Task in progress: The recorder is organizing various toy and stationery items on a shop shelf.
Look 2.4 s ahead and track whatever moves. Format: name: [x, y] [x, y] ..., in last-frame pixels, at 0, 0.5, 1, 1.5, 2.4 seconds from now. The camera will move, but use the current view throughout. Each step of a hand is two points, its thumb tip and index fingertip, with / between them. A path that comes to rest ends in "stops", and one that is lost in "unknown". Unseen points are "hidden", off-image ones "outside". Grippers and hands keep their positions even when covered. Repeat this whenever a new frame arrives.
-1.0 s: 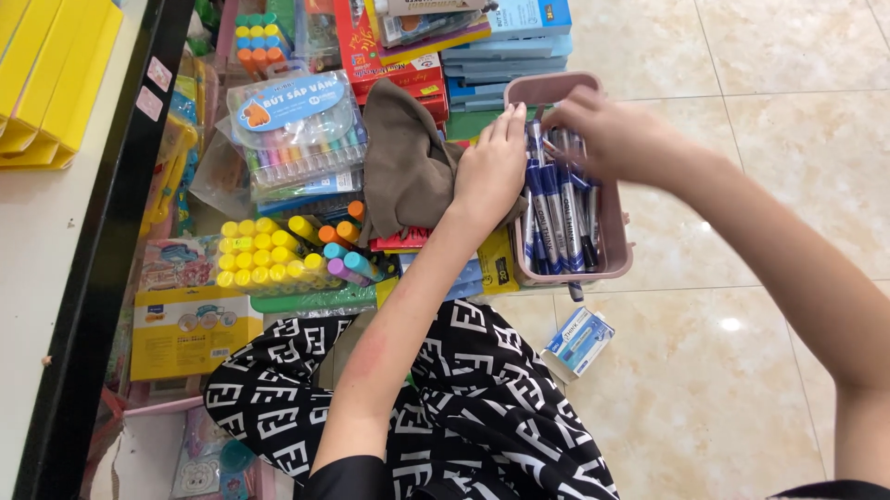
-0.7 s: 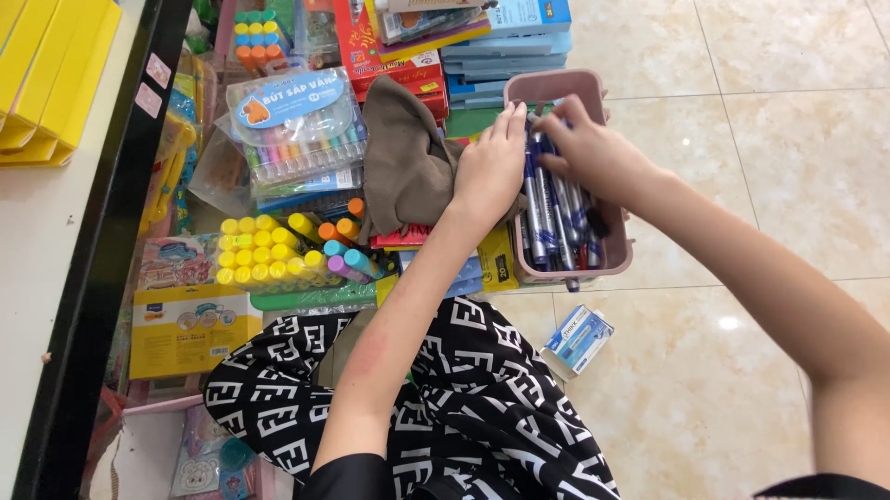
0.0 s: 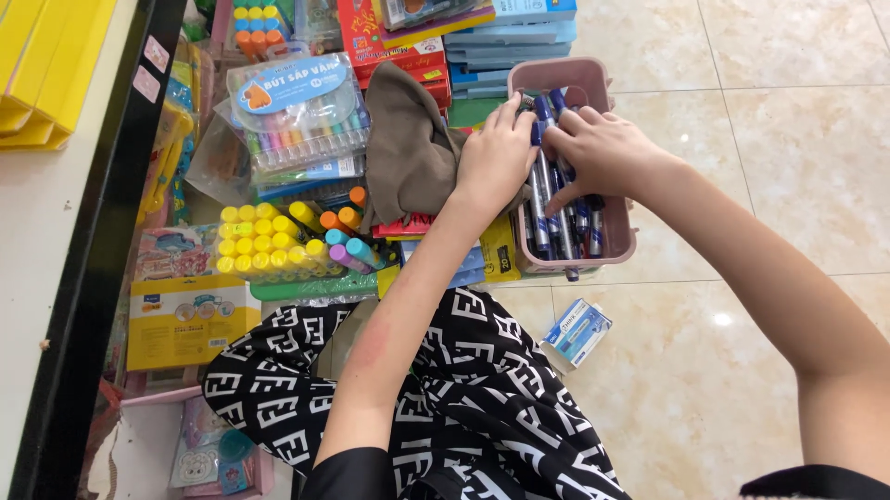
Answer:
right hand: [551, 217]/[559, 150] [566, 232]/[552, 148] [558, 222]/[562, 174] [562, 192]/[559, 164] [578, 243]/[568, 227]

